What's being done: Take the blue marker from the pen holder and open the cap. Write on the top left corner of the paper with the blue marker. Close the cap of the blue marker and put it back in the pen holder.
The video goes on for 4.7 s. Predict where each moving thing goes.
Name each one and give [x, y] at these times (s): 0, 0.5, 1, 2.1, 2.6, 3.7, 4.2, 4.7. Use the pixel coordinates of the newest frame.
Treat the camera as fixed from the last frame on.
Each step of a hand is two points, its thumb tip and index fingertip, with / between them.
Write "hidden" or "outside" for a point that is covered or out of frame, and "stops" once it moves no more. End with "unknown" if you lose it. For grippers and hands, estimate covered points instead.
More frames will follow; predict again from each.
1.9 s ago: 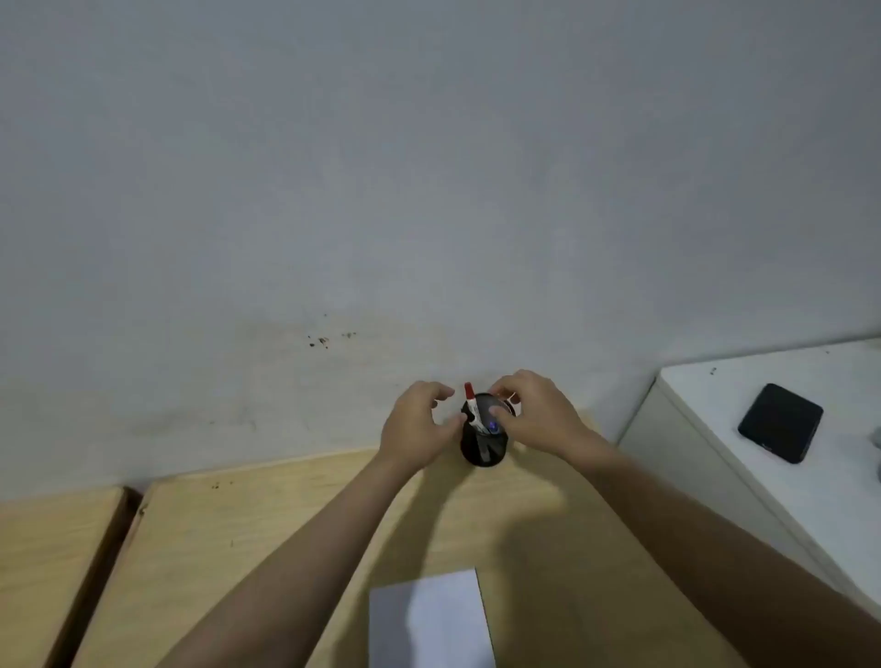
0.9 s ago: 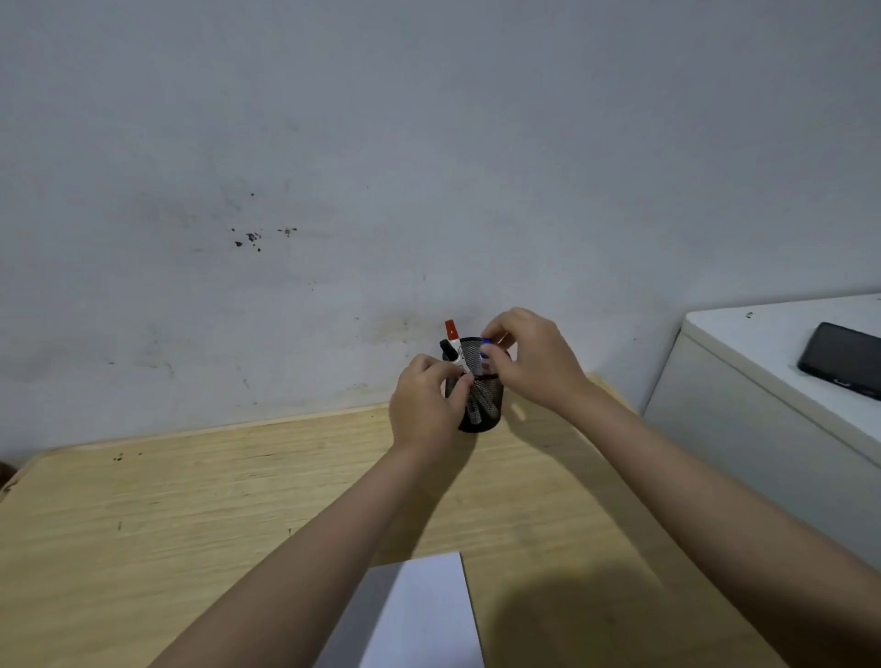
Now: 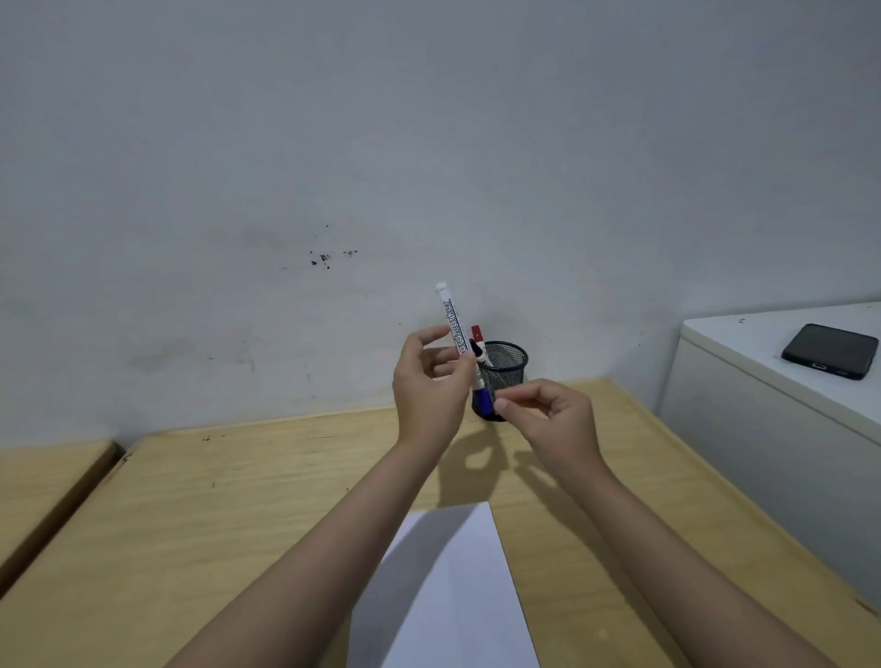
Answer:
blue marker with white barrel: [461, 340] [481, 358] [503, 354] [441, 452] [427, 491] [441, 482] [451, 474] [463, 448]
blue marker cap: [485, 402] [431, 400] [411, 415] [362, 483] [362, 483] [362, 483] [365, 488] [386, 448]
left hand: [468, 353]/[451, 330] [458, 390]/[459, 376] [405, 414]/[419, 417] [369, 534]/[365, 503] [371, 556]/[371, 523] [372, 554]/[370, 521] [359, 481]/[369, 477] [372, 451]/[384, 439]
right hand: [498, 403]/[500, 396] [492, 347]/[488, 359] [472, 351]/[464, 369] [399, 468]/[402, 472] [397, 504]/[394, 507] [407, 483]/[403, 487] [418, 470]/[414, 470] [428, 439]/[421, 441]

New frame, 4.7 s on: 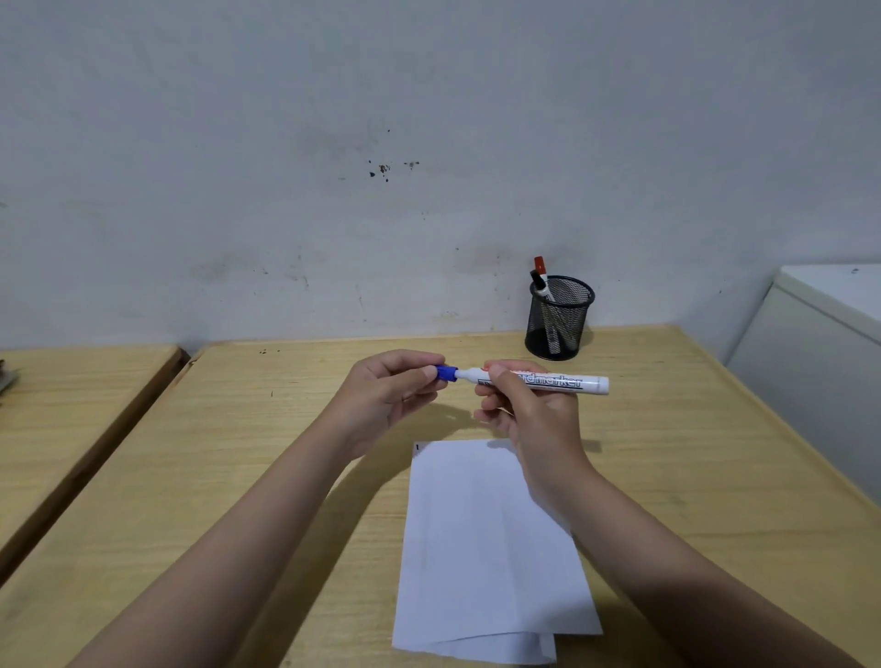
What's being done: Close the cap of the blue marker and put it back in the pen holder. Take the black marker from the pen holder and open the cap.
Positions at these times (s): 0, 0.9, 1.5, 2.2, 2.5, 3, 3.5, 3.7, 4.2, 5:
blue marker with white barrel: [533, 380] [542, 323] [585, 296] [551, 315] stops
blue marker cap: [445, 373] [520, 309] [589, 271] [546, 286] stops
black marker with white barrel: [551, 310] [551, 310] [551, 310] [553, 308] [580, 261] [495, 306] [532, 326] [535, 325] [548, 326] [531, 362]
black marker cap: [537, 280] [537, 280] [537, 280] [583, 247] [610, 228] [523, 366] [460, 365] [461, 361] [474, 362] [404, 411]
left hand: [430, 375]/[443, 364] [517, 299]/[517, 285] [567, 293]/[541, 285] [565, 296]/[543, 287] [569, 291]/[532, 274] [510, 327]/[500, 316] [481, 372]/[476, 353] [472, 368]/[467, 354] [466, 364]/[475, 364] [413, 423]/[410, 393]
right hand: [491, 368]/[483, 369] [530, 318]/[532, 317] [591, 290]/[599, 293] [544, 272]/[542, 265] [604, 231]/[614, 227] [529, 374]/[540, 364] [524, 310]/[515, 329] [504, 318]/[495, 339] [507, 327]/[495, 341] [482, 368]/[484, 377]

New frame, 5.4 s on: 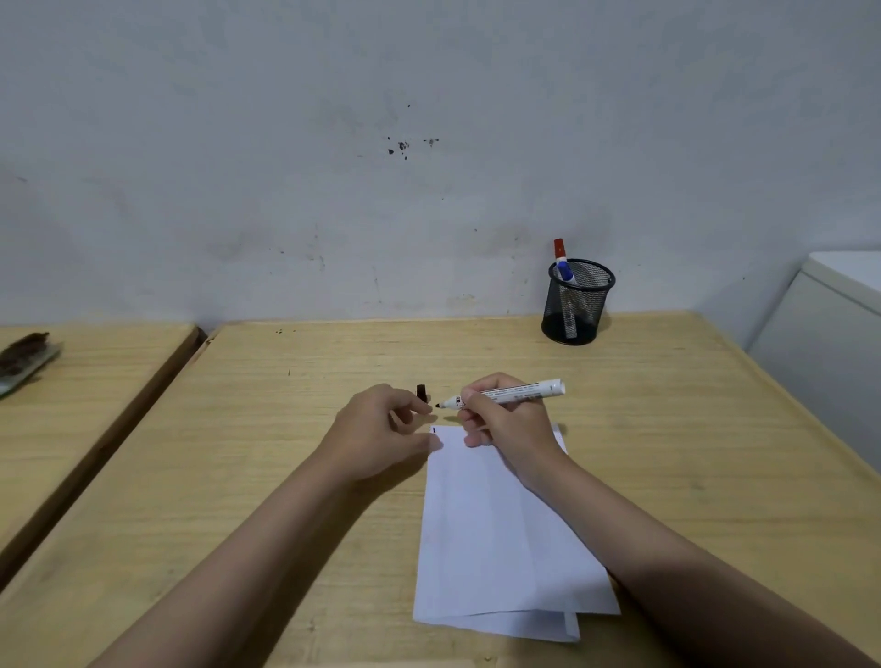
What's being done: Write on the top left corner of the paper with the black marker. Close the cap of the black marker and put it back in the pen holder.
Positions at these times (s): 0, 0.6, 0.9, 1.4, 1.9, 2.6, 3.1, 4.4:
black marker with white barrel: [505, 395] [494, 408] [492, 408] [509, 402] [531, 387] [573, 349] [571, 340] [618, 233]
black marker cap: [421, 393] [421, 393] [421, 393] [421, 393] [413, 385] [476, 357] [479, 341] [641, 191]
left hand: [442, 441]/[433, 414] [442, 448]/[440, 430] [441, 450]/[439, 431] [441, 448]/[439, 430] [427, 392]/[433, 392] [467, 364]/[470, 356] [472, 348]/[477, 335] [573, 283]/[550, 265]
right hand: [463, 395]/[461, 399] [460, 417]/[461, 423] [458, 418]/[460, 422] [472, 406]/[469, 411] [492, 382]/[493, 386] [519, 345]/[518, 350] [509, 336]/[507, 338] [635, 206]/[645, 187]

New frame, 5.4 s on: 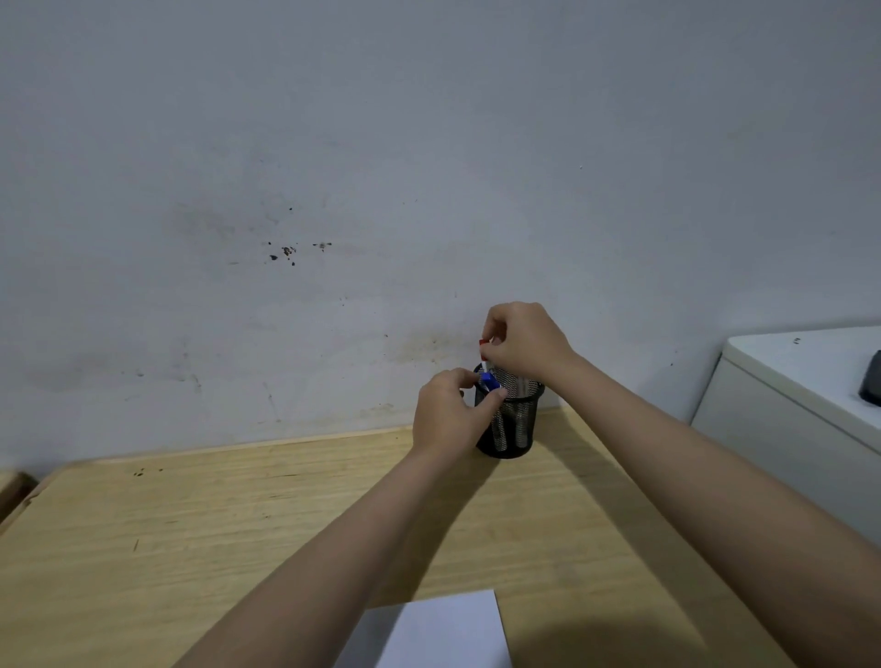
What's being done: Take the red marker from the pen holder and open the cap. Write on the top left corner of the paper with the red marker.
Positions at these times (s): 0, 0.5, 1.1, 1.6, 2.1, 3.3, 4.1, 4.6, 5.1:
red marker with white barrel: [493, 393] [496, 399] [463, 346] [438, 371] [465, 420] [467, 468] [421, 579] [413, 595] [438, 572]
red marker cap: [485, 344] [495, 344] [518, 343] [396, 487] [377, 494] hidden [325, 576] stops
left hand: [503, 384]/[480, 375] [506, 391]/[484, 379] [465, 363]/[463, 354] [421, 418]/[426, 402] [391, 501]/[387, 482] [331, 555]/[347, 553] outside/[334, 619] outside/[336, 631] [341, 667]/[337, 618]
right hand: [488, 345]/[486, 345] [482, 347]/[485, 345] [529, 340]/[530, 336] [474, 404]/[475, 395] [463, 398]/[455, 428] [418, 481]/[413, 510] [366, 602]/[367, 604] [364, 620]/[360, 625] [387, 586]/[384, 588]

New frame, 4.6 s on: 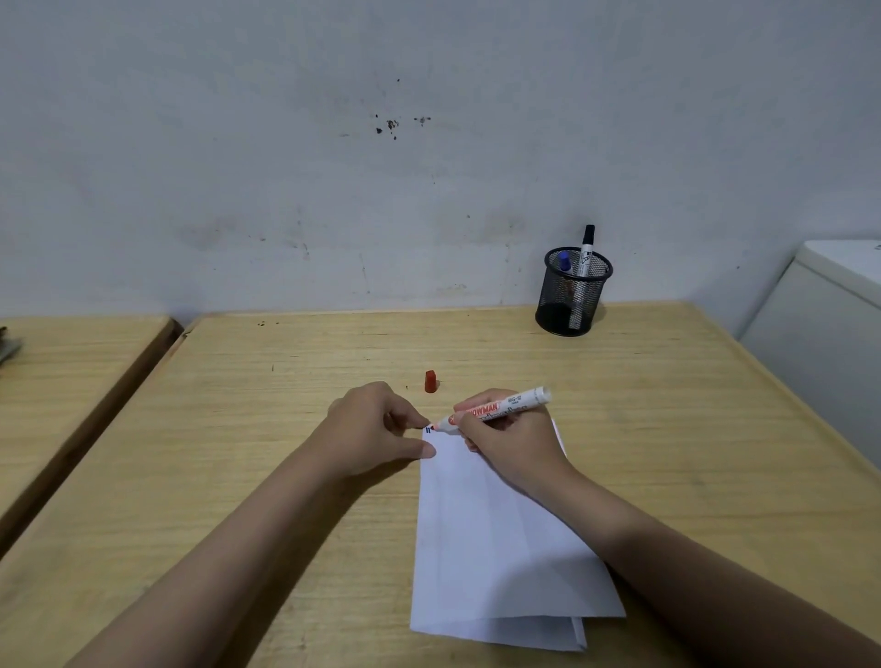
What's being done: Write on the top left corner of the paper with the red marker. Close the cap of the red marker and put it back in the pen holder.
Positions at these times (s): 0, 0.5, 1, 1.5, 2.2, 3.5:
red marker with white barrel: [493, 409] [513, 395] [547, 375] [593, 343] [599, 322] [592, 271]
red marker cap: [431, 381] [431, 381] [430, 375] [485, 335] [514, 315] [611, 220]
left hand: [438, 449]/[435, 426] [441, 445]/[434, 419] [433, 383]/[446, 380] [469, 342]/[478, 328] [498, 321]/[503, 309] [588, 273]/[560, 264]
right hand: [458, 418]/[456, 418] [474, 398]/[473, 398] [512, 364]/[505, 367] [550, 331]/[546, 331] [543, 310]/[538, 310] [603, 233]/[608, 247]

